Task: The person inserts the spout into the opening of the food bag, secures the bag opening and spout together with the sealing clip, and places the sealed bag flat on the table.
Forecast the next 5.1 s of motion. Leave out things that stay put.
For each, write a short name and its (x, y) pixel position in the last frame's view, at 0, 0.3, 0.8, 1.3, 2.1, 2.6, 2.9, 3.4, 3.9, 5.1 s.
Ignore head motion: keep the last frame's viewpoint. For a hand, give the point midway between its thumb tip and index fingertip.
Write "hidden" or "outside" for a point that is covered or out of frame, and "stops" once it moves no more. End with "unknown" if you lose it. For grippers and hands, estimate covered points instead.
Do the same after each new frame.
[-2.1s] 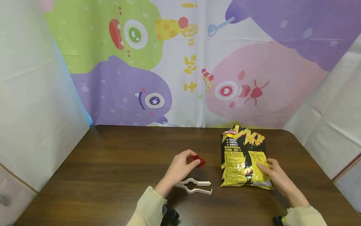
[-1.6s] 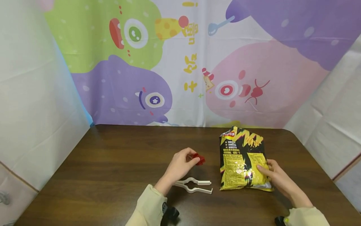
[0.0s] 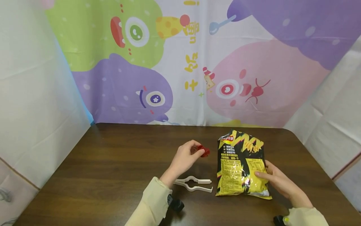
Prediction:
yellow and black snack bag: (241, 164) (241, 165) (242, 166) (241, 169) (240, 171) stops
red plastic spout: (202, 151) (204, 148) (206, 145) (210, 142) (215, 138) (220, 141) (219, 142) stops
left hand: (201, 147) (201, 144) (204, 141) (206, 138) (211, 134) (216, 138) (216, 140) (215, 143) (216, 144) (218, 144)
right hand: (251, 163) (252, 160) (252, 159) (251, 160) (250, 160) (249, 161) (249, 161) (249, 161) (252, 156) (234, 139)

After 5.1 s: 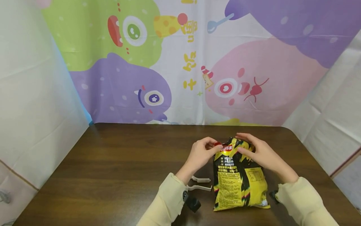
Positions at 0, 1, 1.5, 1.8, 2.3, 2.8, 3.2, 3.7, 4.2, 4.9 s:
left hand: (217, 144) (219, 145) (219, 145) (218, 145) (211, 143) (203, 151) (201, 161) (196, 170) (190, 175) (189, 178)
right hand: (233, 140) (225, 147) stops

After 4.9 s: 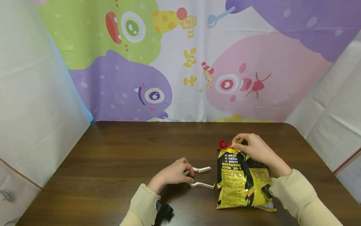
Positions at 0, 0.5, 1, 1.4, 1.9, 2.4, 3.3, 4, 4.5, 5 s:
yellow and black snack bag: (243, 176) (243, 176) (243, 177) (243, 177) (240, 176) (236, 176) (233, 176) stops
red plastic spout: (223, 145) (223, 145) (223, 145) (222, 145) (220, 145) (216, 145) (211, 146) stops
white sealing clip: (195, 177) (193, 175) (191, 170) (192, 166) (197, 161) (203, 157) (211, 155) (213, 153) stops
left hand: (190, 176) (186, 176) (182, 168) (184, 165) (189, 161) (195, 158) (201, 155) (202, 152) stops
right hand: (227, 144) (227, 144) (228, 144) (227, 143) (224, 143) (221, 144) (216, 144) (214, 144) (218, 143) (218, 141)

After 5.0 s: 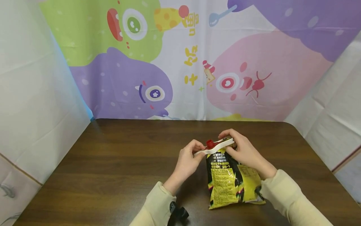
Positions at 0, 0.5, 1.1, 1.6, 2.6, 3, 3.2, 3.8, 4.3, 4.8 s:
yellow and black snack bag: (231, 174) (231, 173) (231, 173) (230, 175) (230, 175) (230, 174) (229, 174) (224, 170) (221, 168) (218, 168)
red plastic spout: (210, 144) (210, 144) (210, 144) (212, 145) (212, 145) (211, 144) (210, 144) (203, 141) (200, 140) (197, 139)
white sealing clip: (213, 149) (214, 148) (213, 149) (215, 149) (216, 149) (215, 149) (214, 148) (208, 144) (205, 143) (201, 142)
left hand: (202, 149) (201, 148) (201, 149) (203, 150) (203, 150) (203, 150) (201, 150) (196, 147) (194, 145) (190, 145)
right hand: (218, 139) (222, 138) (222, 138) (222, 137) (225, 137) (222, 136) (224, 136) (232, 151) (230, 161) (228, 164)

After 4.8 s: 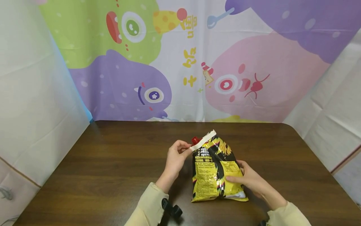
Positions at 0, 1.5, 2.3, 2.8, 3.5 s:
yellow and black snack bag: (217, 169) (210, 162) (203, 159) stops
red plastic spout: (196, 141) (193, 133) (184, 134) (183, 135) (184, 137)
white sealing clip: (200, 143) (196, 137) (188, 137) (187, 139) (186, 140)
left hand: (189, 146) (190, 159) (184, 157) stops
right hand: (227, 165) (218, 159) stops

